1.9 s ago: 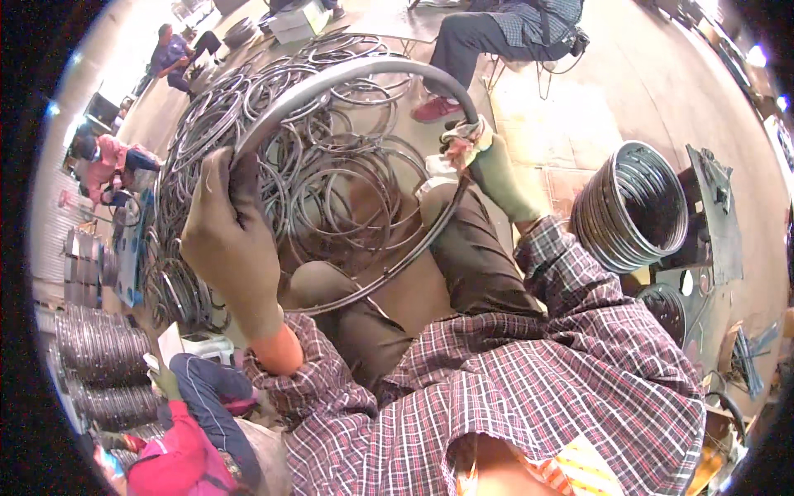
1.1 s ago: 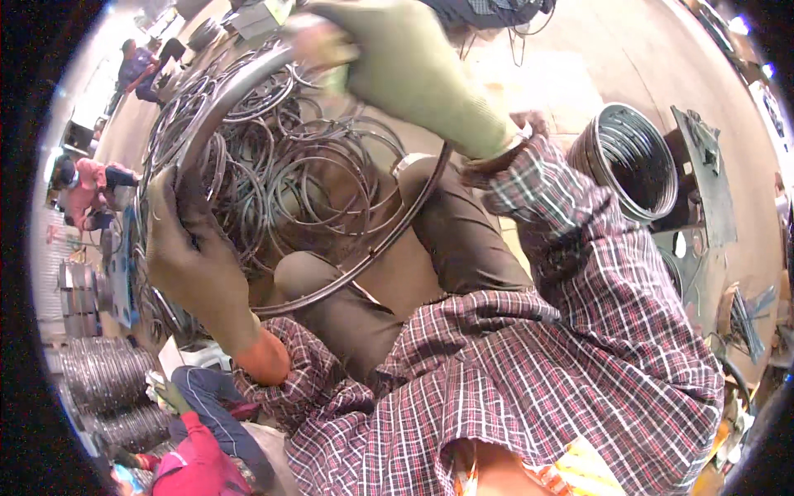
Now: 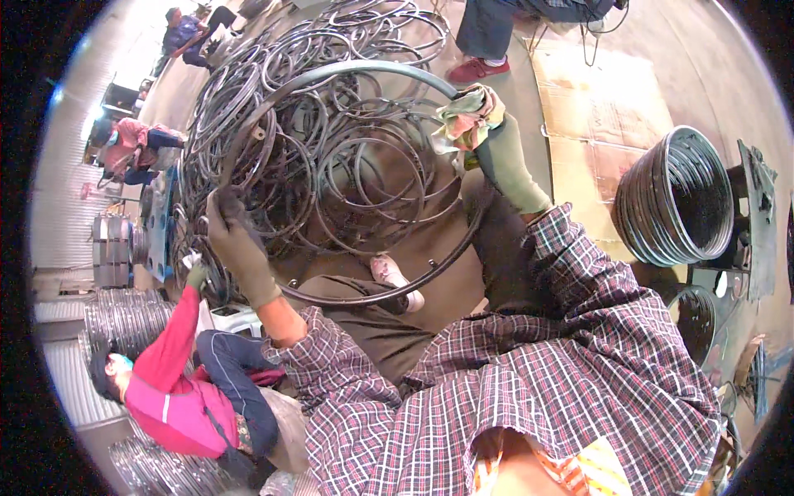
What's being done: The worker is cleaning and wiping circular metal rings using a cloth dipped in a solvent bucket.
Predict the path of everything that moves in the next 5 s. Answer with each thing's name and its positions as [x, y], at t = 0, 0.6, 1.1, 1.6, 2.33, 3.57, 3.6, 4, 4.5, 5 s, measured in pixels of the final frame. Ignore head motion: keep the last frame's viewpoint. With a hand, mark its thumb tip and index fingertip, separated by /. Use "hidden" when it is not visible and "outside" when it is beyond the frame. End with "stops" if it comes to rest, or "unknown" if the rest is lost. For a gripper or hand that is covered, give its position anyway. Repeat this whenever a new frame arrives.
dark metal ring: [356, 182] [343, 166] [352, 177] [354, 177] [358, 174] [372, 161] [371, 161] [351, 172] [379, 157] [358, 161]
pink and white stained cloth: [468, 120] [455, 31] [280, 97] [420, 39] [249, 192] [311, 84] [267, 139] [384, 31] [240, 186] [441, 33]
left hand: [225, 199]/[218, 190] [227, 247]/[224, 229] [230, 200]/[223, 179] [230, 216]/[219, 191] [259, 207]/[245, 192] [256, 206]/[243, 184] [256, 208]/[241, 184] [245, 223]/[229, 196] [246, 225]/[231, 194] [246, 197]/[236, 183]
right hand: [464, 115]/[465, 94] [451, 30]/[446, 26] [298, 96]/[280, 71] [403, 52]/[399, 16] [256, 157]/[234, 151] [338, 75]/[288, 38] [302, 111]/[261, 84] [371, 44]/[361, 12] [258, 159]/[241, 142] [432, 27]/[426, 8]

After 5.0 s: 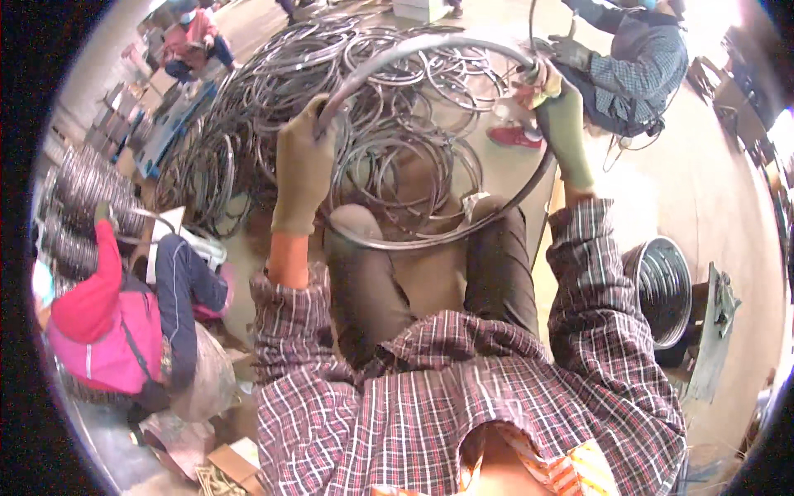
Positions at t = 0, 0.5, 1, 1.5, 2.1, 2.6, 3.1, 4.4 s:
dark metal ring: [434, 143] [415, 146] [418, 148] [426, 148] [433, 144] [425, 145] [451, 146] [429, 146]
pink and white stained cloth: [531, 89] [506, 76] [520, 76] [533, 142] [527, 188] [518, 194] [555, 99] [524, 103]
left hand: [336, 114]/[334, 98] [325, 126]/[318, 117] [347, 106]/[314, 84] [448, 64]/[424, 49] [454, 54]/[434, 44] [446, 51]/[427, 43] [373, 94]/[357, 71] [323, 124]/[304, 100]
right hand: [529, 82]/[530, 67] [501, 71]/[507, 58] [515, 74]/[514, 62] [529, 139]/[537, 120] [542, 174]/[536, 164] [523, 181]/[518, 169] [554, 81]/[550, 78] [533, 107]/[538, 88]

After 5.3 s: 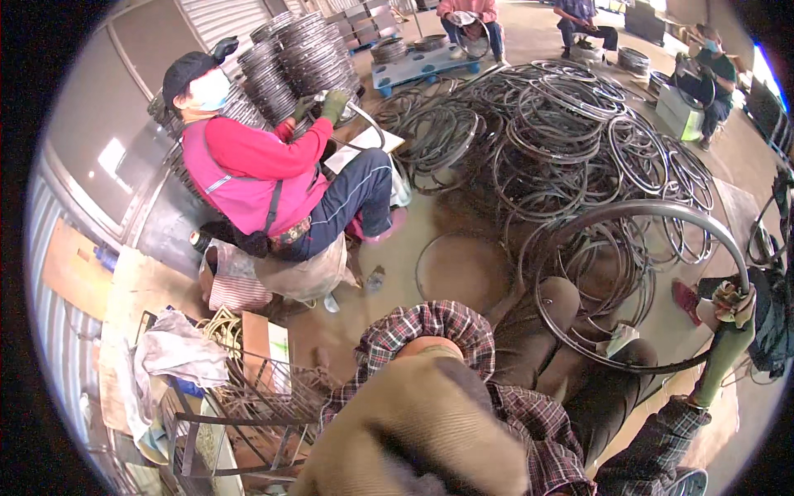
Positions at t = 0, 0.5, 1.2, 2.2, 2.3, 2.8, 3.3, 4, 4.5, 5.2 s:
dark metal ring: [639, 288] [627, 271] [660, 296] [680, 304] [689, 308] [687, 306] [660, 288] [659, 296] [654, 287] [649, 282]
pink and white stained cloth: [729, 301] [720, 296] [649, 221] [742, 255] [707, 240] [747, 270] [722, 318] [681, 352] [679, 355] [675, 348]
left hand: [236, 460]/[299, 449] [532, 168]/[543, 128] [613, 201]/[596, 215] [693, 211]/[652, 209] [705, 222]/[669, 207] [689, 206]/[655, 202] [623, 178]/[602, 207] [717, 248]/[724, 221] [708, 234]/[718, 209] [709, 234]/[702, 201]
right hand: [730, 304]/[744, 286] [717, 295]/[726, 277] [674, 232]/[682, 207] [737, 260]/[752, 247] [715, 231]/[727, 214] [737, 267]/[752, 259] [728, 304]/[738, 288] [706, 363]/[705, 342] [690, 350]/[698, 335] [688, 341]/[687, 333]

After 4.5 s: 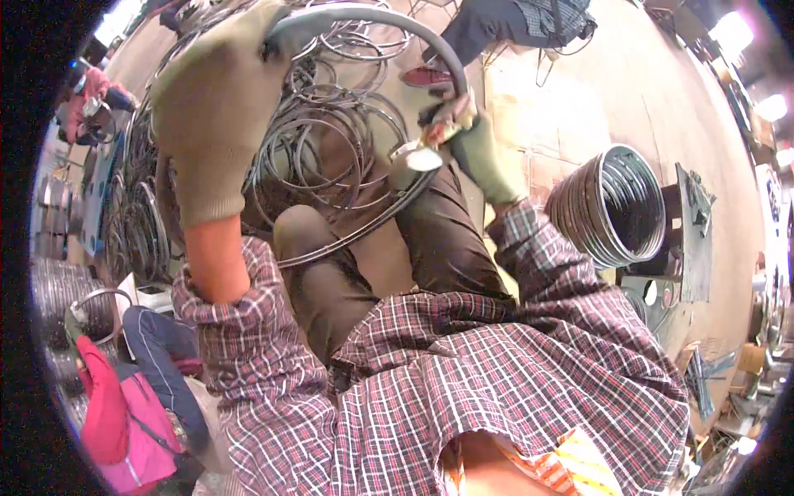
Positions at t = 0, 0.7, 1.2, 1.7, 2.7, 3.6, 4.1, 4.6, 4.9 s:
dark metal ring: [316, 136] [309, 139] [335, 142] [311, 141] [347, 132] [340, 133] [324, 145] [325, 155] [329, 170]
pink and white stained cloth: [440, 129] [433, 128] [324, 22] [410, 46] [415, 8] [417, 24] [449, 86] [467, 108] [471, 117]
left hand: [285, 38]/[273, 7] [269, 42]/[236, 32] [203, 113]/[200, 93] [181, 125]/[178, 102] [205, 97]/[203, 65] [214, 80]/[215, 56] [156, 159]/[167, 154] [148, 207]/[171, 200] [169, 211]/[191, 208]
right hand: [445, 113]/[437, 95] [437, 109]/[428, 105] [334, 42]/[303, 18] [397, 38]/[400, 24] [408, 1]/outside [416, 34]/[424, 0] [438, 81]/[444, 54] [446, 105]/[462, 72] [450, 116]/[468, 85]

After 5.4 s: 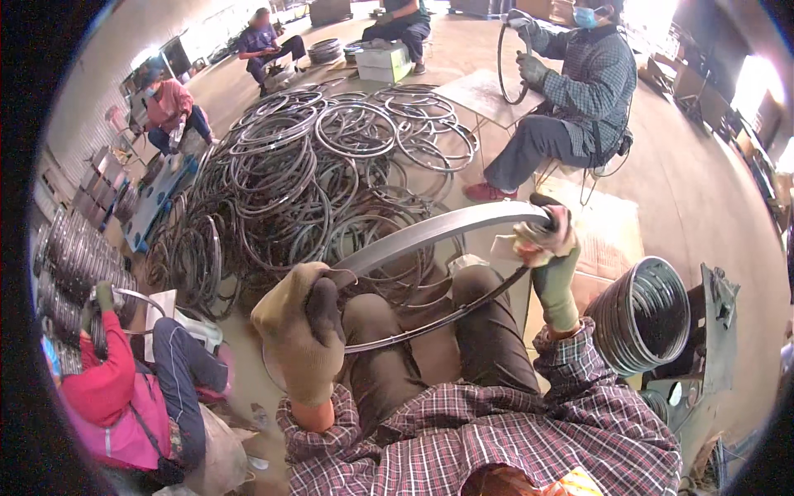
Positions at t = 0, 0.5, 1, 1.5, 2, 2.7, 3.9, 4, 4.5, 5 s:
dark metal ring: [416, 280] [424, 266] [423, 261] [430, 223] [436, 252] [435, 245] [403, 242] [403, 240] [392, 240] [429, 253]
pink and white stained cloth: [541, 238] [496, 208] [525, 228] [537, 216] [430, 161] [514, 167] [507, 222] [513, 221] [496, 213] [473, 175]
left hand: [327, 272]/[323, 273] [322, 260]/[314, 252] [304, 233]/[302, 231] [273, 216]/[280, 208] [332, 211]/[329, 205] [334, 210]/[330, 192] [287, 204]/[279, 206] [292, 202]/[280, 207] [272, 213]/[268, 206] [358, 191]/[355, 176]
right hand: [519, 234]/[540, 204] [469, 210]/[480, 174] [521, 224]/[529, 196] [543, 206]/[544, 189] [439, 157]/[435, 124] [499, 174]/[510, 143] [514, 213]/[513, 200] [520, 213]/[516, 201] [491, 209]/[493, 201] [471, 185]/[473, 136]

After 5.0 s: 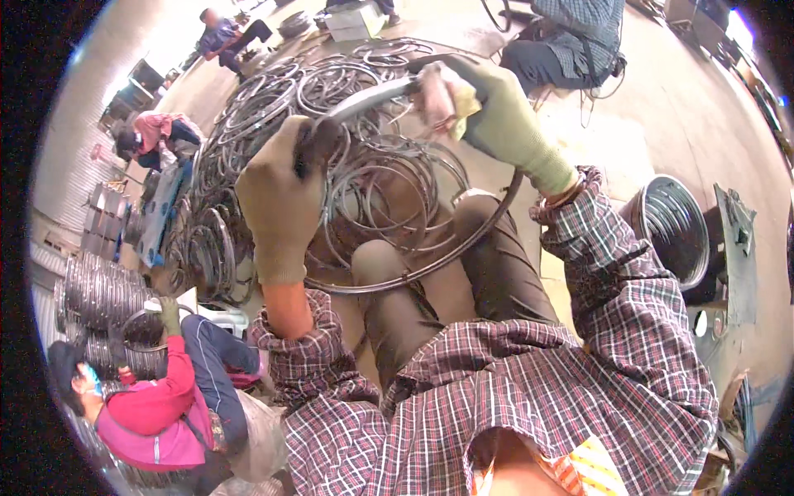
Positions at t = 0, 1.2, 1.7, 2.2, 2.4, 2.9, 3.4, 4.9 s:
dark metal ring: [409, 184] [409, 191] [408, 190] [374, 196] [365, 195] [366, 197] [313, 211] [393, 203]
pink and white stained cloth: [444, 99] [434, 105] [467, 102] [529, 183] [564, 213] [559, 267] hidden hidden
left hand: [326, 135]/[321, 122] [299, 150]/[296, 128] [294, 149]/[290, 128] [265, 150]/[256, 137] [263, 161]/[257, 150] [258, 180]/[251, 175] [176, 258]/[199, 241] [357, 200]/[367, 197]
right hand: [444, 110]/[436, 61] [442, 105]/[445, 66] [473, 101]/[474, 79] [520, 194]/[524, 176] [564, 215]/[561, 206] [555, 266]/[556, 260] [559, 288]/[559, 287] [510, 196]/[519, 189]

